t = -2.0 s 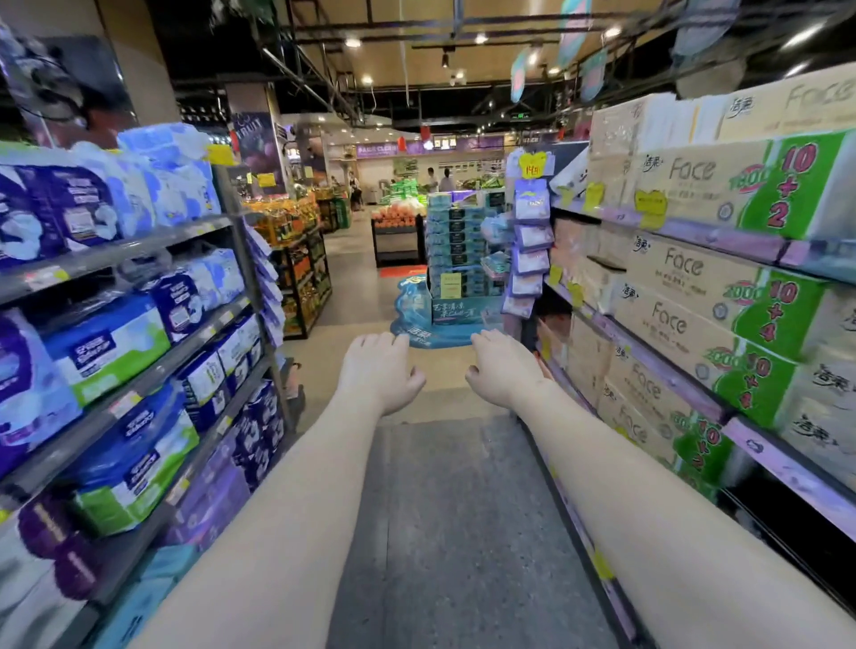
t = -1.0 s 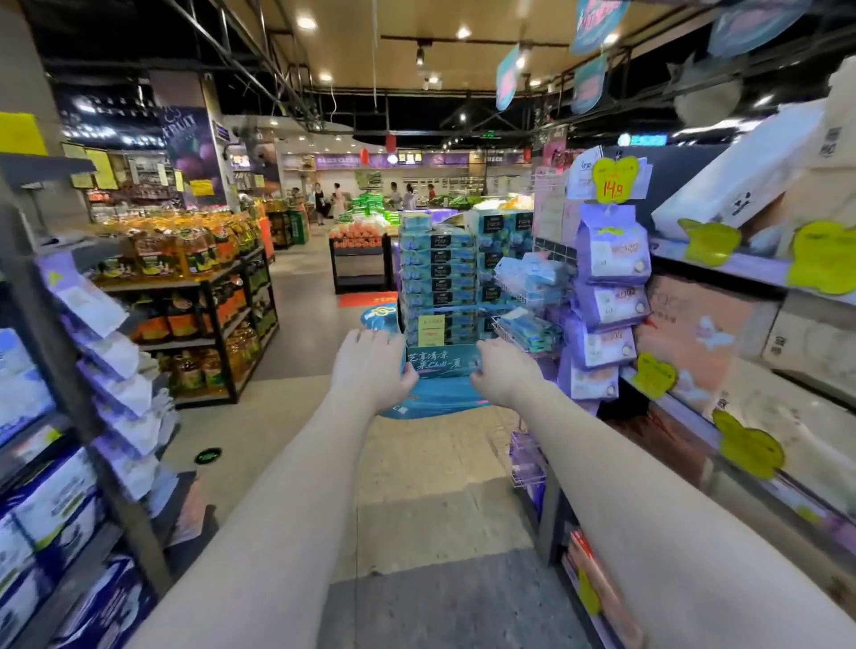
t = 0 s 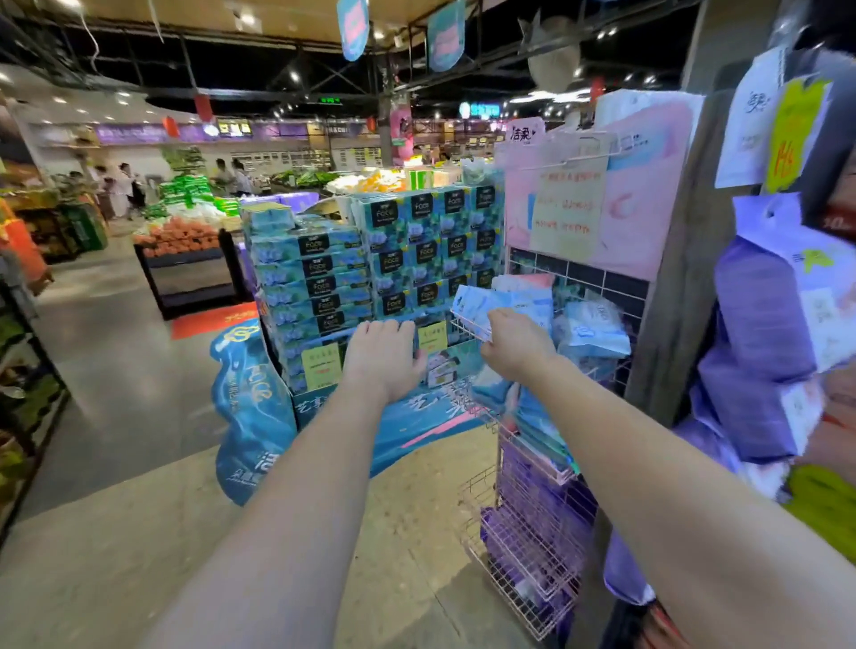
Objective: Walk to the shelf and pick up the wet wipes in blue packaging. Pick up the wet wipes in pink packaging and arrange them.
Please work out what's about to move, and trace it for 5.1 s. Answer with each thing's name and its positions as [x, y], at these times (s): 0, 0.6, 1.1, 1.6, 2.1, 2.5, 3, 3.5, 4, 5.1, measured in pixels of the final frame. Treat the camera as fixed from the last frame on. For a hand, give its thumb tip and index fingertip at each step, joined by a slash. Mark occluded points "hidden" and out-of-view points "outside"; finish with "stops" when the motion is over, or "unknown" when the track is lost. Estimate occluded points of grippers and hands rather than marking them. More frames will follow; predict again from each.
blue wet wipe packs: [492, 308] [492, 308] [492, 308] [487, 310] [490, 295] [493, 292] [493, 294] [491, 299] [488, 291] [486, 275]
left hand: [422, 347]/[405, 334] [431, 307]/[430, 298] [461, 294]/[464, 280] [472, 304]/[458, 301] [484, 265]/[484, 257] [491, 252]/[495, 263] [488, 284]/[493, 274] [485, 289]/[494, 278] [473, 273]/[482, 283] [474, 278]/[480, 263]
right hand: [487, 342]/[494, 331] [490, 323]/[498, 315] [499, 323]/[510, 309] [487, 323]/[507, 307] [484, 295]/[512, 288] [485, 286]/[503, 287] [522, 301]/[534, 289] [516, 313]/[537, 308] [482, 275]/[502, 275] [515, 306]/[550, 289]

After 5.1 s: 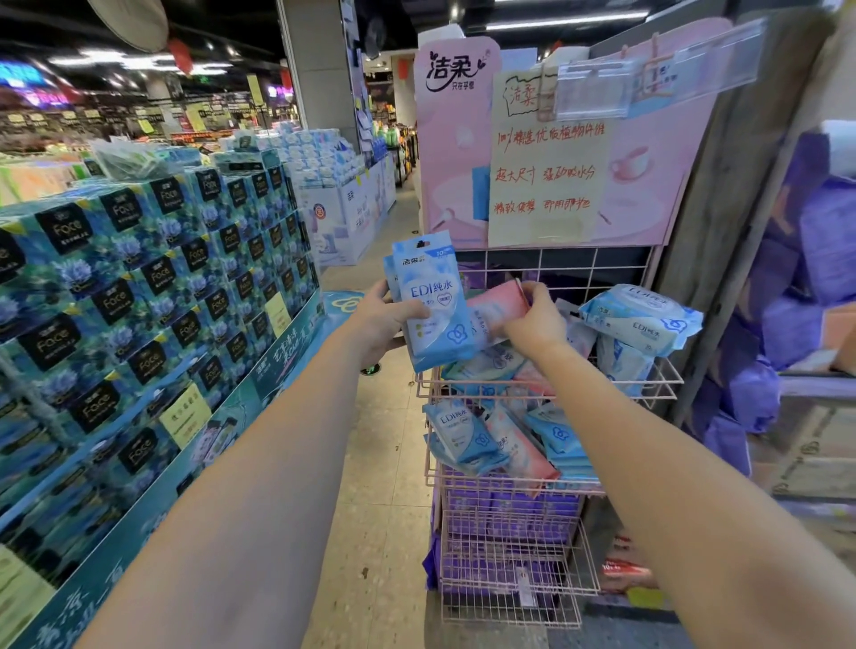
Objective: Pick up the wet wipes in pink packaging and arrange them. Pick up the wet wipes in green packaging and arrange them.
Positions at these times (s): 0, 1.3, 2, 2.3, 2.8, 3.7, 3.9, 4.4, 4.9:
blue wet wipe packs: [431, 302] [436, 300] [429, 287] [438, 301] [424, 298] [438, 292] [462, 311] [448, 332] [442, 358]
pink wet wipe pack: [492, 312] [490, 356] [510, 303] [504, 341] [481, 341] [501, 319] [525, 309] [511, 329] [521, 325]
green wet wipe packs: [484, 365] [484, 365] [484, 365] [484, 365] [488, 298] [503, 259] [529, 245] [513, 265] [518, 258]
left hand: [428, 315]/[415, 288] [431, 314]/[419, 282] [425, 298]/[413, 270] [433, 311]/[422, 281] [419, 309]/[409, 282] [432, 307]/[424, 278] [454, 328]/[447, 297] [438, 339]/[429, 309] [503, 296]/[478, 265]
right hand: [497, 328]/[522, 288] [512, 350]/[496, 313] [516, 303]/[539, 299] [507, 343]/[533, 346] [481, 341]/[508, 335] [490, 333]/[509, 299] [512, 321]/[532, 290] [504, 340]/[512, 309] [514, 337]/[507, 305]

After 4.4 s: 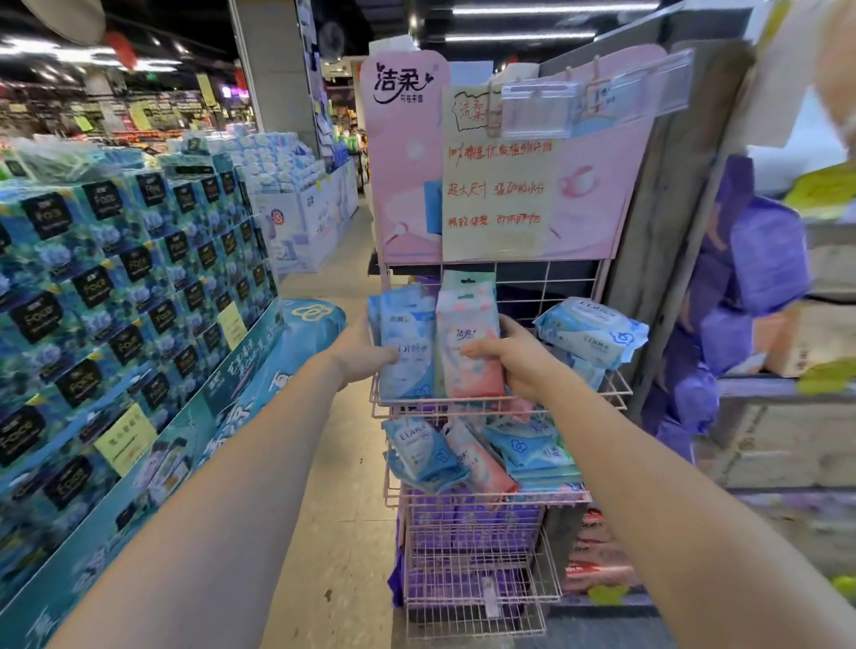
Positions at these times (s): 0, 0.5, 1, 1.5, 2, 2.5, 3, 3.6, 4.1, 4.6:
blue wet wipe packs: [405, 348] [398, 376] stops
pink wet wipe pack: [469, 344] [478, 340] [481, 339] [467, 336] [452, 320] [441, 324] [438, 324] [439, 326] [437, 327] [433, 336]
pink wet wipe pack: [511, 421] [511, 421] [511, 421] [511, 421] [533, 385] [509, 378] [501, 372] [480, 365] [498, 293] [482, 306]
green wet wipe packs: [468, 281] [469, 274] [458, 283] [444, 285] [418, 268] [405, 271] [400, 273] [401, 272] [402, 273] [403, 281]
left hand: [396, 356]/[387, 324] [460, 312]/[435, 279] [471, 345]/[462, 320] [462, 335]/[434, 304] [438, 320]/[416, 295] [429, 321]/[404, 297] [426, 319]/[402, 298] [425, 322]/[402, 301] [425, 319]/[401, 300] [430, 325]/[403, 304]
right hand: [463, 355]/[471, 323] [472, 353]/[464, 319] [476, 353]/[475, 313] [495, 373]/[501, 359] [498, 382]/[511, 386] [519, 385]/[531, 376] [511, 371]/[525, 366] [496, 380]/[497, 351] [501, 318]/[513, 277] [498, 330]/[486, 298]

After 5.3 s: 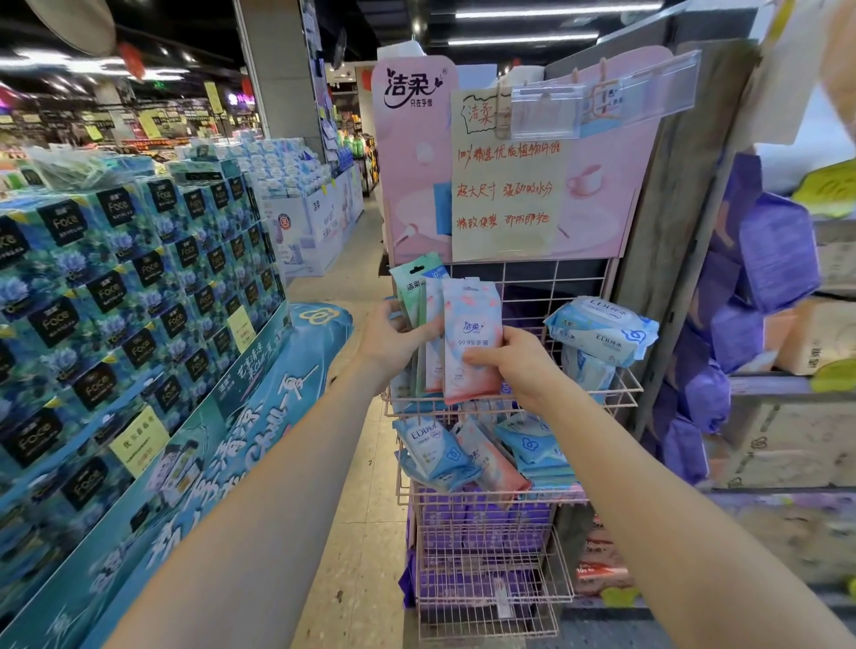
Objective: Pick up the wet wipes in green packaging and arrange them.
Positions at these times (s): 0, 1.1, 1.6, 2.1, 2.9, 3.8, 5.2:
pink wet wipe pack: [436, 335] [452, 336] [461, 334] [473, 326] [452, 336] hidden [468, 325]
pink wet wipe pack: [471, 340] [488, 342] [496, 341] [501, 338] [481, 337] [495, 319] [468, 329]
green wet wipe packs: [413, 292] [432, 344] [436, 337] [422, 324] [398, 321] [452, 323] [503, 320]
left hand: [444, 325]/[414, 308] [455, 378]/[450, 336] [445, 366]/[430, 341] [409, 333]/[394, 318] [383, 326]/[368, 314] [440, 328]/[422, 311] [489, 332]/[488, 308]
right hand: [464, 360]/[468, 340] [477, 361]/[476, 341] [481, 365]/[478, 343] [497, 373]/[493, 352] [485, 358]/[493, 324] [487, 345]/[491, 323] [519, 339]/[528, 305]

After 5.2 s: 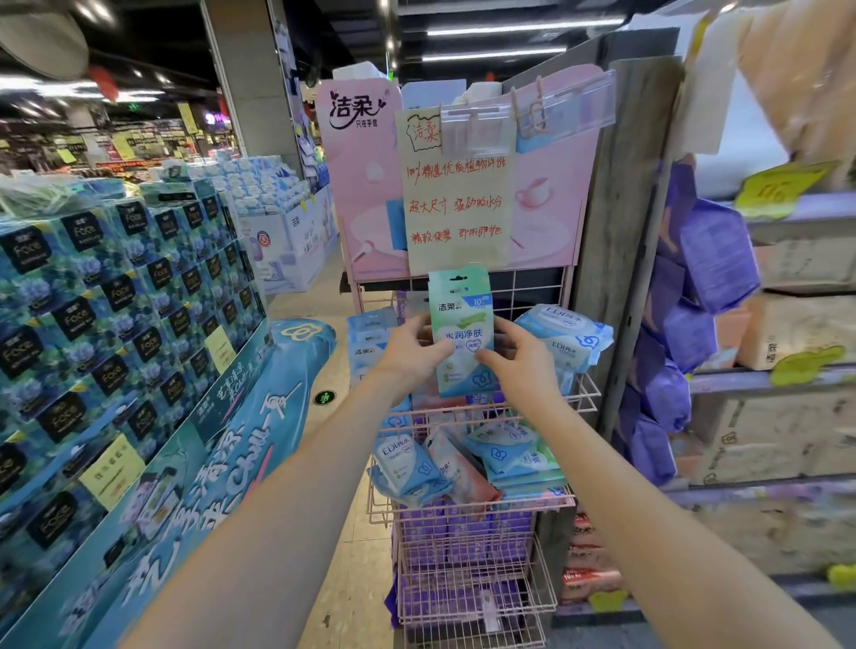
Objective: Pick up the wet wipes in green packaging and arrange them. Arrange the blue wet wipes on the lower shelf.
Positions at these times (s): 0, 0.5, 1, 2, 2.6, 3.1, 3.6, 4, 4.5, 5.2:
green wet wipe packs: [463, 332] [482, 344] [486, 348] [483, 360] stops
blue wet wipe packs: [407, 467] [407, 467] [407, 467] [407, 467] [407, 467] [407, 467] [406, 456] [411, 460] [410, 466] [396, 491]
left hand: [450, 344]/[449, 320] [471, 363]/[462, 343] [475, 360]/[460, 342] [457, 382]/[449, 374] [423, 492]/[412, 461] [401, 482]/[380, 468] [411, 461]/[392, 469] [417, 466]/[393, 465] [404, 468]/[399, 460] [389, 492]/[378, 475]
right hand: [479, 350]/[487, 315] [502, 364]/[500, 347] [510, 367]/[512, 370] [492, 393]/[488, 367] [467, 486]/[457, 468] [456, 486]/[451, 464] [450, 481]/[443, 466] [432, 501]/[419, 471] [426, 460]/[432, 446] [414, 502]/[417, 480]

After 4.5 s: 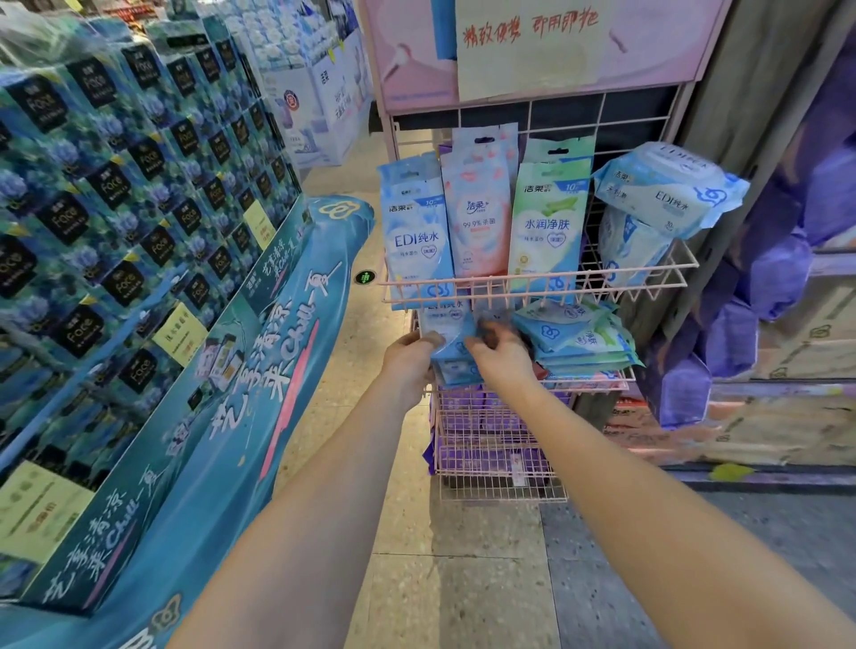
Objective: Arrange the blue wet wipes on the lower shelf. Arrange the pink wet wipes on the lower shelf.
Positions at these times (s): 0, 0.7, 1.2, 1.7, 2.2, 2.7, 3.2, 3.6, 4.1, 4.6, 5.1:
blue wet wipe packs: [449, 341] [434, 366] [413, 382] [409, 251] [413, 225] [419, 228] stops
pink wet wipe packs: [495, 314] [495, 314] [495, 314] [495, 314] [495, 314] [495, 314] [495, 314] [482, 346] [487, 342] [489, 333] [491, 334]
left hand: [442, 344]/[438, 336] [426, 366]/[415, 349] [408, 386]/[393, 361] [388, 255]/[372, 230] [397, 234]/[385, 203] [400, 242]/[391, 227] [368, 261]/[353, 260] [448, 347]/[440, 339] [467, 363]/[453, 343] [478, 345]/[473, 327] [489, 347]/[475, 329]
right hand: [466, 337]/[474, 323] [453, 377]/[457, 356] [432, 395]/[445, 362] [422, 277]/[454, 243] [424, 247]/[441, 210] [428, 263]/[438, 241] [433, 251]/[475, 208] [501, 346]/[501, 334] [499, 366]/[505, 345] [509, 370]/[503, 354] [516, 375]/[513, 345]

